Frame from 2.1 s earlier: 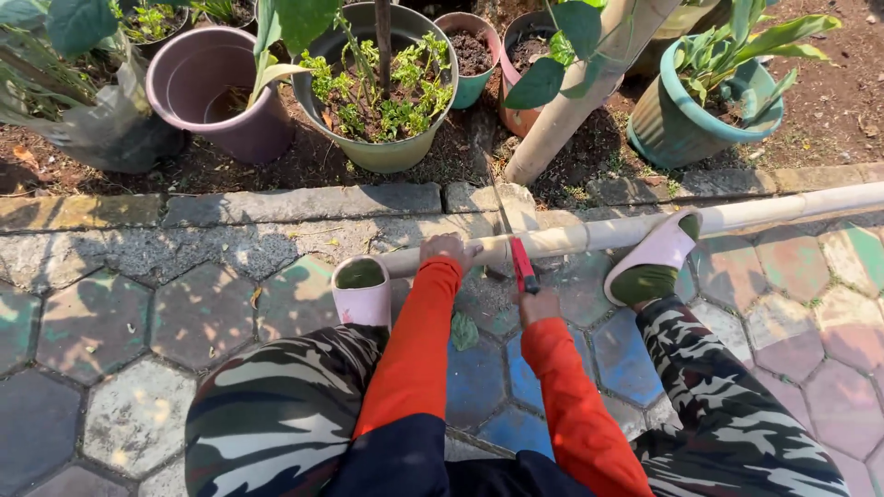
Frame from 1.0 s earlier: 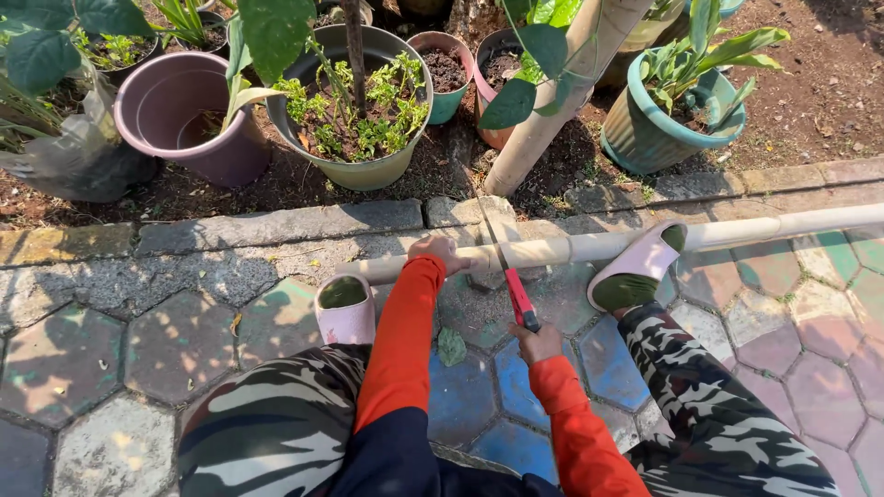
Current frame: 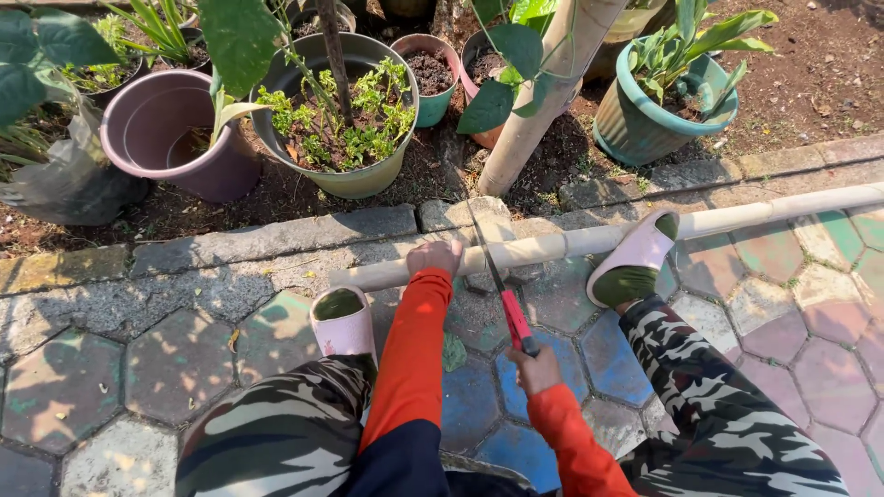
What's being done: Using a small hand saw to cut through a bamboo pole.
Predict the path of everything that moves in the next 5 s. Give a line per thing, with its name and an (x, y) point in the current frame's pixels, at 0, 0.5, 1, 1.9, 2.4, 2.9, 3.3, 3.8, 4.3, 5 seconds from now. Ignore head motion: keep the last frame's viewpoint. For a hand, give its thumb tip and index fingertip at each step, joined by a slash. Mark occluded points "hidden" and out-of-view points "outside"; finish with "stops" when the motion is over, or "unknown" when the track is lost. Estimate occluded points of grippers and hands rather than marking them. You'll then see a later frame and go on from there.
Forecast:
red-handled hand saw: (504, 289) (504, 272) (504, 262) (497, 258) (491, 242) (489, 232) (494, 241) (490, 224) (496, 258) (493, 257)
long bamboo pole: (613, 236) (610, 222) (610, 221) (601, 219) (600, 221) (602, 219) (599, 216) (601, 211) (602, 225) (607, 218)
right hand: (507, 349)/(516, 356) (505, 335)/(517, 346) (509, 319)/(521, 329) (501, 323)/(511, 325) (499, 298)/(508, 303) (494, 285)/(506, 291) (501, 298)/(512, 302) (499, 290)/(508, 294) (501, 322)/(513, 324) (497, 325)/(507, 331)

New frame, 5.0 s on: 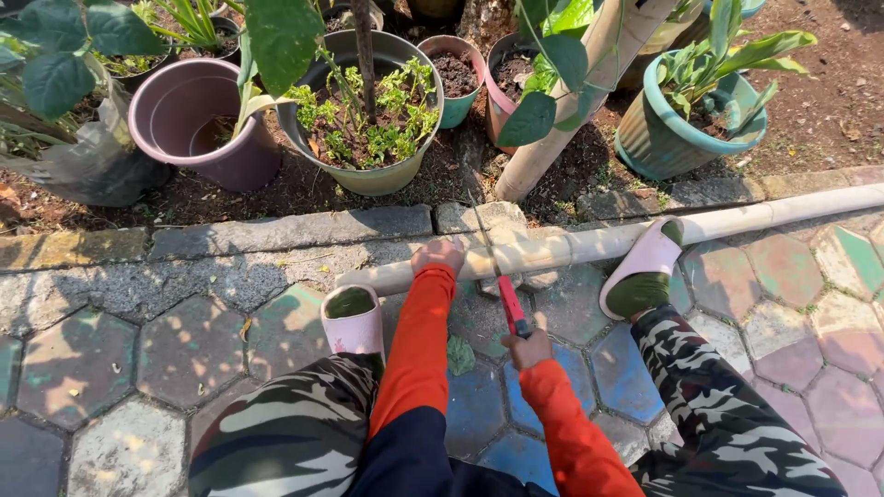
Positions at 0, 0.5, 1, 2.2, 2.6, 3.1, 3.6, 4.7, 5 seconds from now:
red-handled hand saw: (500, 273) (499, 279) (510, 294) (492, 286) (493, 301) (503, 309) (494, 299) (474, 268) (491, 282)
long bamboo pole: (616, 240) (606, 235) (620, 244) (595, 243) (589, 242) (597, 245) (597, 246) (587, 243) (588, 251)
left hand: (452, 243)/(441, 259) (449, 242)/(440, 261) (449, 243)/(439, 259) (437, 258)/(434, 265) (436, 253)/(428, 267) (434, 247)/(427, 262) (434, 245)/(428, 260) (436, 258)/(429, 275) (436, 258)/(430, 274)
right hand: (501, 342)/(512, 348) (508, 350)/(519, 356) (511, 351)/(521, 346) (494, 344)/(504, 355) (505, 366)/(514, 376) (511, 368)/(523, 381) (502, 355)/(508, 364) (480, 338)/(488, 340) (497, 340)/(505, 350)

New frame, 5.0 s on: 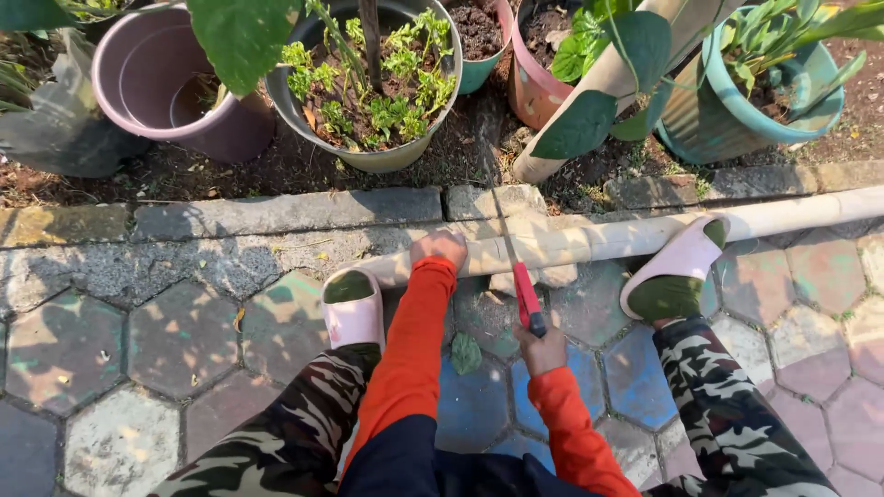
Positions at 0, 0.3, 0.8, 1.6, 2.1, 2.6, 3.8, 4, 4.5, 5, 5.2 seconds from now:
red-handled hand saw: (517, 262) (520, 295) (519, 314) (500, 236) (503, 244) (506, 246) (517, 273) (509, 247) (513, 260) (517, 258) (512, 252)
long bamboo pole: (630, 237) (635, 231) (635, 245) (628, 224) (628, 232) (624, 229) (629, 226) (636, 219) (633, 212) (643, 201) (639, 205)
left hand: (458, 231)/(449, 247) (457, 232)/(449, 244) (460, 232)/(451, 251) (459, 220)/(446, 229) (455, 219)/(447, 236) (457, 219)/(451, 233) (460, 219)/(448, 240) (464, 215)/(452, 236) (464, 221)/(453, 244) (461, 209)/(453, 233) (455, 207)/(447, 230)
right hand: (517, 326)/(524, 336) (521, 366)/(528, 376) (519, 376)/(527, 381) (500, 301)/(508, 305) (505, 308)/(511, 313) (509, 315)/(517, 322) (520, 341)/(531, 349) (515, 320)/(524, 323) (517, 328)/(528, 337) (521, 329)/(532, 337) (521, 321)/(532, 325)

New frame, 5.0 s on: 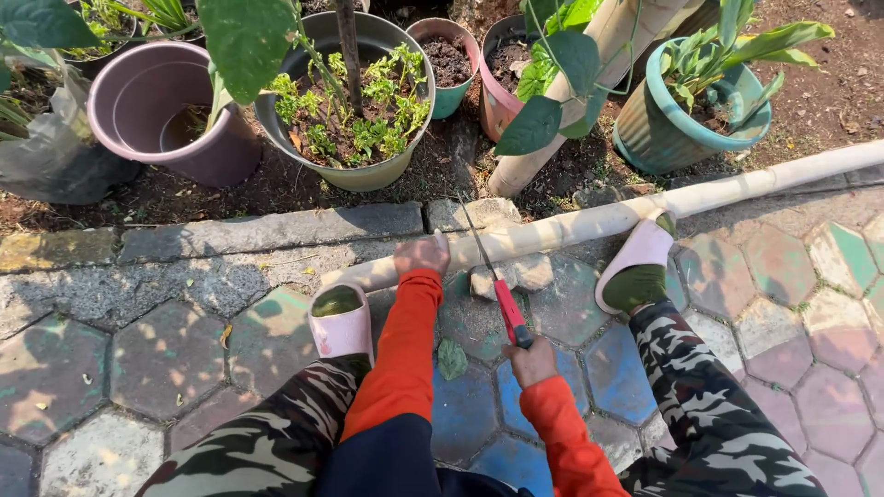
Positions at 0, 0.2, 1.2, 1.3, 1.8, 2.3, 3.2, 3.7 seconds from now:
red-handled hand saw: (497, 279) (492, 274) (475, 243) (472, 247) (470, 243) (477, 252) (559, 285) (502, 416)
long bamboo pole: (608, 220) (605, 223) (602, 222) (598, 226) (593, 222) (595, 222) (634, 238) (710, 234)
left hand: (441, 234)/(435, 258) (435, 234)/(429, 256) (434, 236)/(430, 254) (432, 233)/(428, 252) (437, 239)/(433, 258) (438, 238)/(432, 257) (449, 225)/(434, 245) (511, 183)/(487, 197)
right hand: (505, 348)/(516, 355) (504, 339)/(515, 344) (484, 306)/(493, 309) (481, 301)/(491, 302) (481, 297)/(493, 299) (488, 319)/(498, 321) (547, 350)/(555, 357) (558, 479)/(557, 446)

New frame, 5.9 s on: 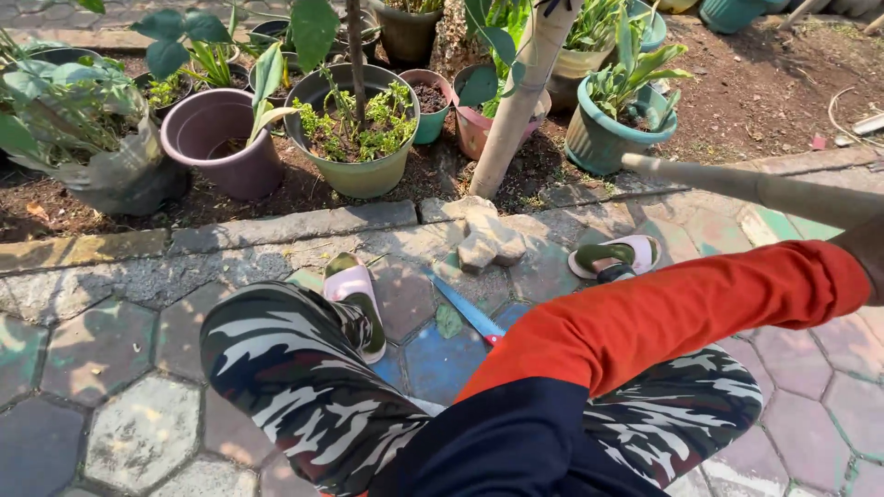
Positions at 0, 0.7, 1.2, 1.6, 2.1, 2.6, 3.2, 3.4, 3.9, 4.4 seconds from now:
red-handled hand saw: (477, 320) (477, 320) (477, 320) (477, 320) (477, 320) (490, 319) (555, 283) (584, 239) (549, 229) (539, 213)
long bamboo pole: hidden hidden (460, 211) (355, 264) (350, 269) (359, 267) (369, 274) stops

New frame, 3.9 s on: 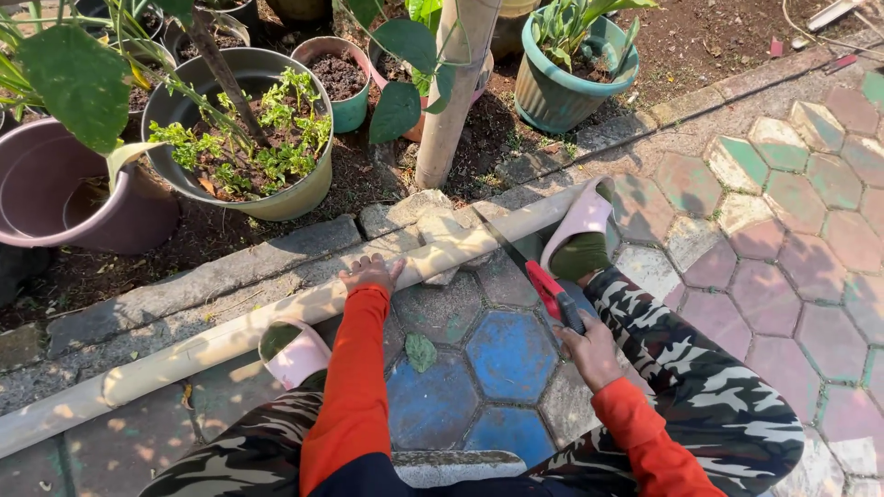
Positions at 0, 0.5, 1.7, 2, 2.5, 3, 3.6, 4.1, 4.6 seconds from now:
red-handled hand saw: (533, 271) (516, 253) (500, 231) (492, 221) (501, 244) (485, 222) (498, 242) (474, 221) (482, 241)
long bamboo pole: (320, 301) (321, 302) (319, 304) (318, 305) (322, 312) (321, 307) (320, 310) (313, 308) (307, 313)
left hand: (402, 263)/(378, 260) (396, 251)/(384, 265) (391, 251)/(380, 275) (391, 248)/(381, 266) (398, 254)/(388, 283) (397, 250)/(386, 284) (399, 255)/(379, 286) (393, 253)/(383, 273) (386, 265)/(375, 287)
right hand: (559, 330)/(560, 325) (550, 332)/(559, 324) (535, 305)/(537, 309) (525, 293)/(535, 298) (534, 313)/(542, 318) (519, 292)/(530, 294) (540, 315)/(544, 312) (506, 287)/(516, 287) (527, 315)/(534, 316)

